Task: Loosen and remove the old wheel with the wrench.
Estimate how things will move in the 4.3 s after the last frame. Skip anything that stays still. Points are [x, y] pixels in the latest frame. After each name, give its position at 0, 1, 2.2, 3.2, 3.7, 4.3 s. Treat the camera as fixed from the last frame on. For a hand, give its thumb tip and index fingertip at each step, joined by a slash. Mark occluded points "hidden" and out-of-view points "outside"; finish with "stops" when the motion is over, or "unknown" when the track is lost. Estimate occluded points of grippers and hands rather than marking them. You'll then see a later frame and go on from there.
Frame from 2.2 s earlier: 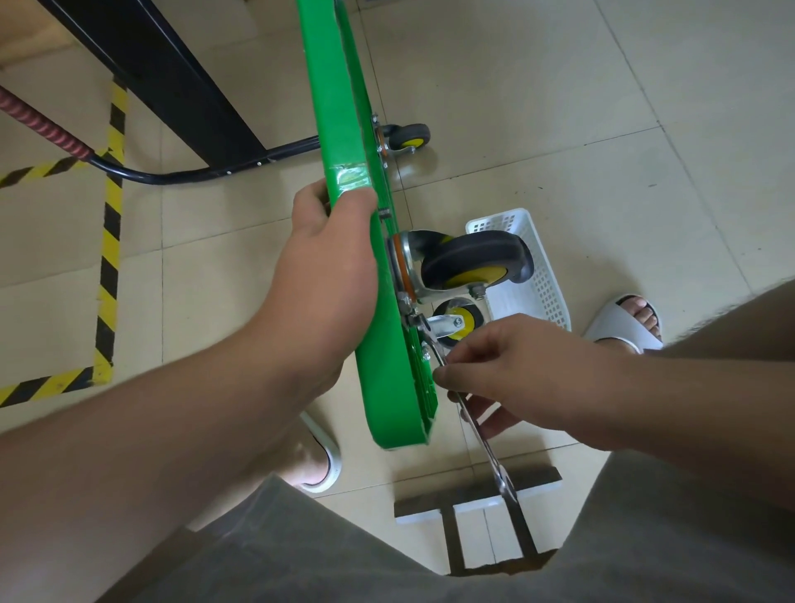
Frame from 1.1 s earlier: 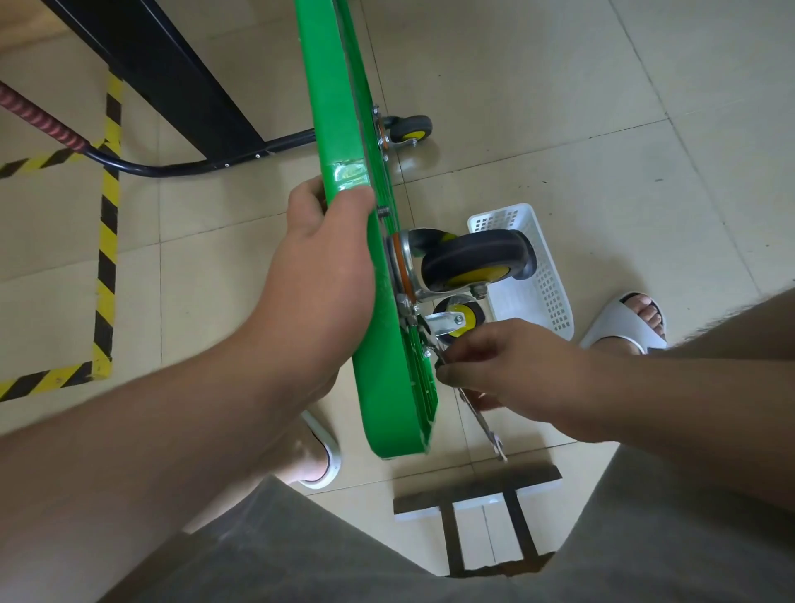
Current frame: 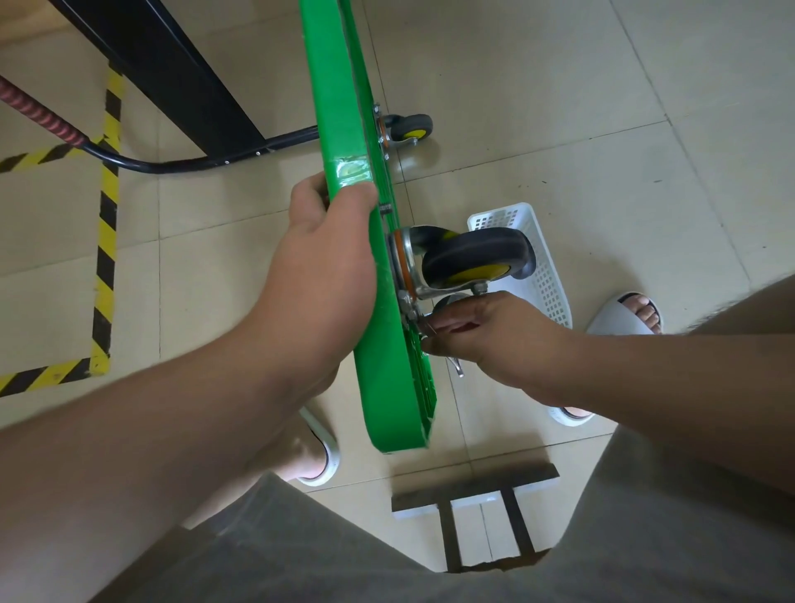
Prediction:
silver open-end wrench: [439, 346] [452, 406] [469, 398] [439, 338] [459, 385] [446, 399]
right hand: [424, 343]/[414, 330] [426, 366]/[418, 373] [446, 369]/[447, 374] [429, 342]/[418, 326] [441, 369]/[441, 365] [427, 373]/[422, 372]

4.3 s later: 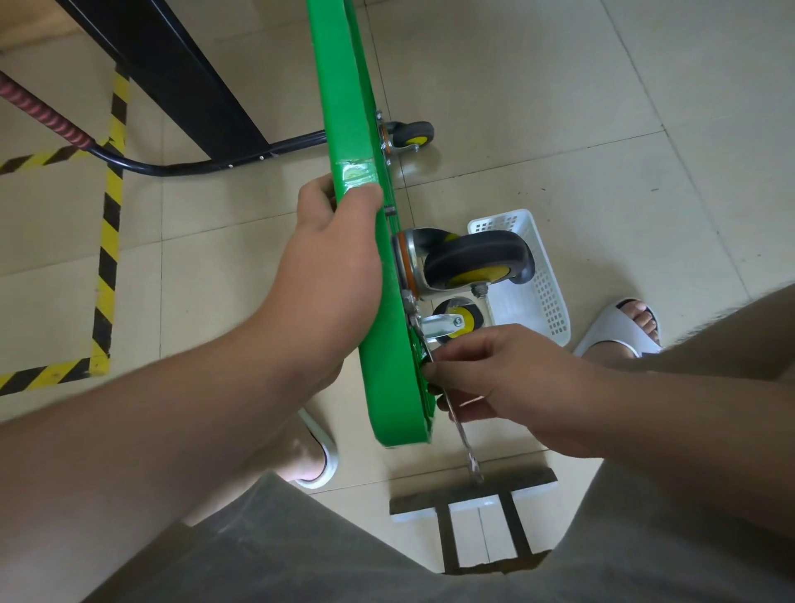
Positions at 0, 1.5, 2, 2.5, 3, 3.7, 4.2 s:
silver open-end wrench: [447, 399] [447, 406] [444, 342] [459, 386] [446, 406] [444, 346] [462, 397]
right hand: [428, 373]/[424, 372] [428, 371]/[423, 378] [430, 344]/[422, 331] [445, 369]/[443, 370] [426, 368]/[420, 380] [431, 343]/[423, 334] [442, 372]/[441, 379]

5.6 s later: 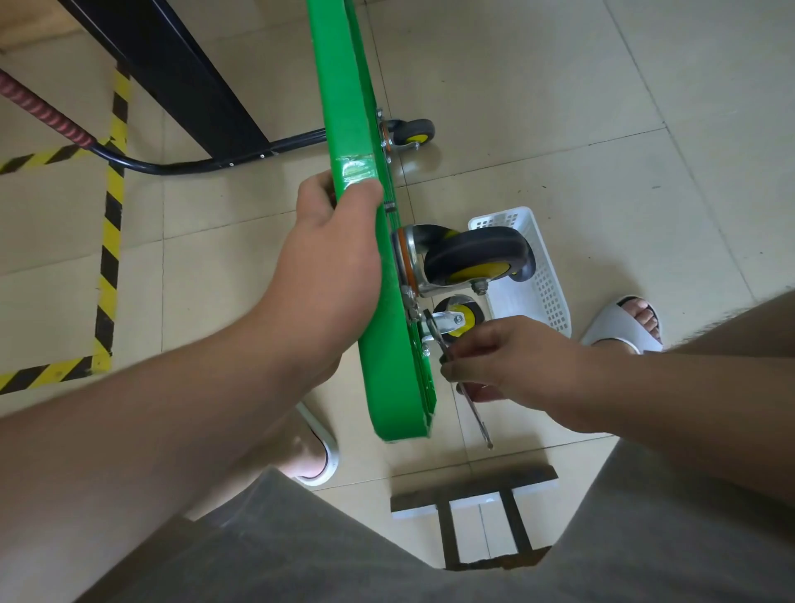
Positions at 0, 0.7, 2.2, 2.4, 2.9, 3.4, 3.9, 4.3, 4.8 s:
silver open-end wrench: [457, 378] [443, 377] [444, 395] [439, 364] [445, 359] [456, 400] [443, 385] [443, 339] [465, 382]
right hand: [442, 372]/[443, 366] [427, 361]/[426, 358] [425, 367]/[422, 371] [422, 356]/[420, 346] [429, 355]/[424, 344] [434, 367]/[434, 378] [421, 361]/[420, 363] [423, 345]/[418, 329] [450, 379]/[442, 368]

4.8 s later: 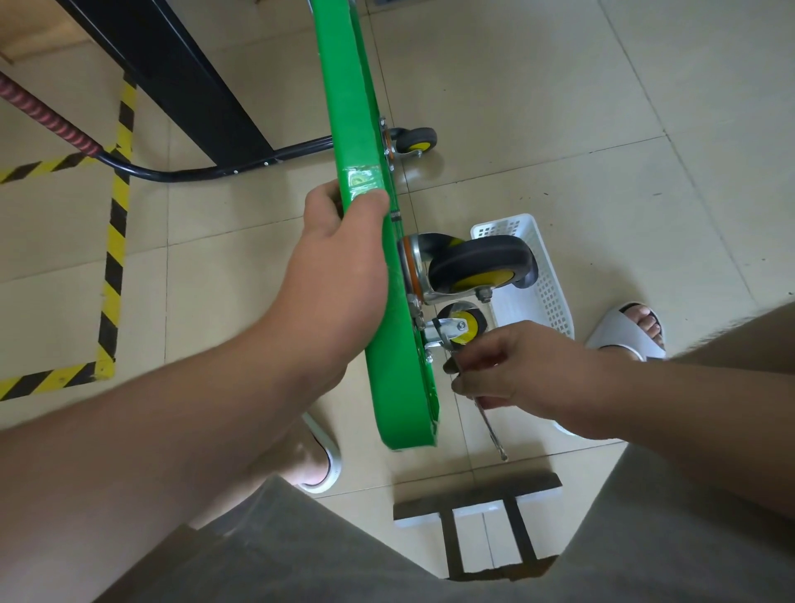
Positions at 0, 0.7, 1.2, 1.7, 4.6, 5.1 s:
silver open-end wrench: [470, 389] [454, 408] [448, 340] [470, 370] hidden hidden
left hand: [369, 188]/[378, 177] [368, 189]/[375, 180] [368, 190]/[377, 181] [372, 189]/[379, 181] [378, 193]/[397, 207] [368, 188]/[379, 187]
right hand: [454, 387]/[446, 375] [432, 374]/[425, 367] [437, 342]/[425, 330] [451, 356]/[445, 351] [533, 326]/[533, 321] [520, 347]/[517, 345]

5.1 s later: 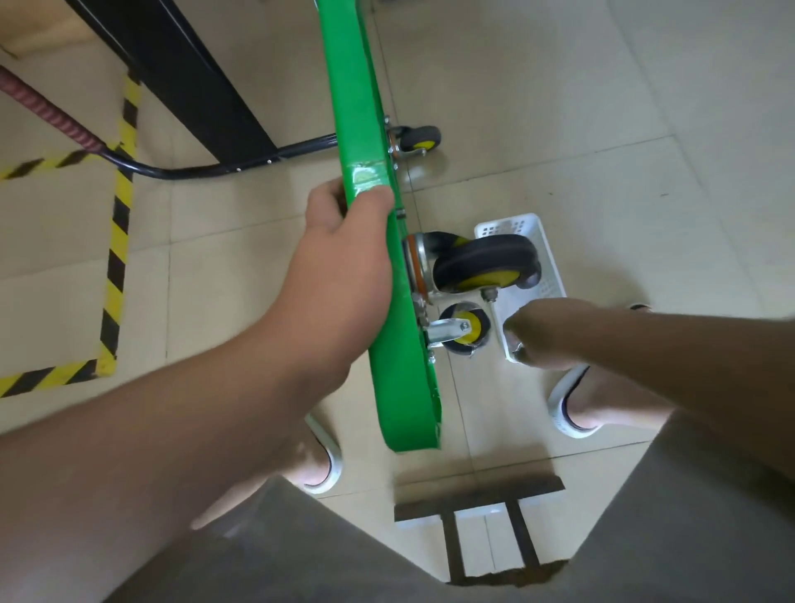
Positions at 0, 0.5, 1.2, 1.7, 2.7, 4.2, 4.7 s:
small metal nut: hidden hidden [423, 319] [421, 317] [421, 319] [433, 331] [472, 331]
right hand: [524, 349]/[521, 346] [446, 337]/[443, 358] [421, 311]/[415, 333] [417, 308]/[412, 333] [416, 310]/[411, 334] [438, 342]/[425, 341] [478, 324]/[488, 346]

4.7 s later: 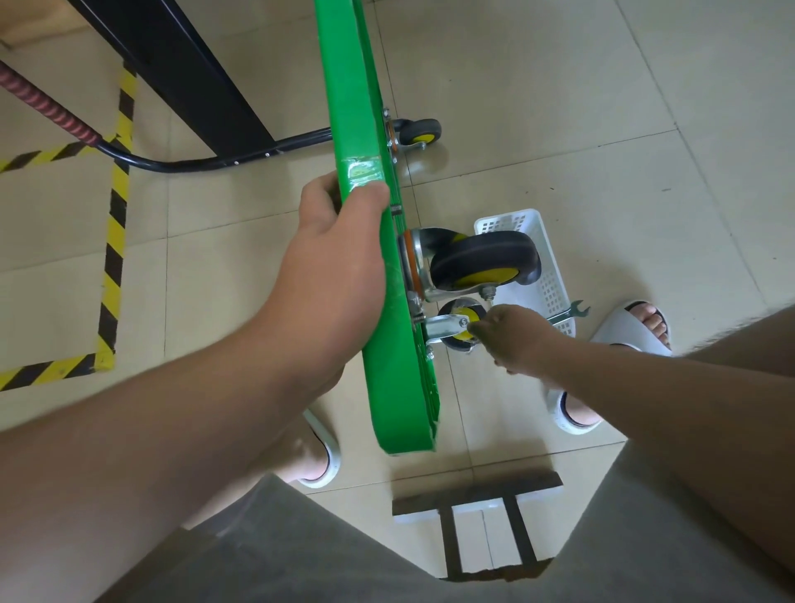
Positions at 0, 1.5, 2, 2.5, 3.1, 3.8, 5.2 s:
silver open-end wrench: [549, 321] [549, 321] hidden hidden [533, 347] [494, 446] [467, 426]
right hand: [477, 321]/[487, 343] [519, 341]/[522, 342] unknown

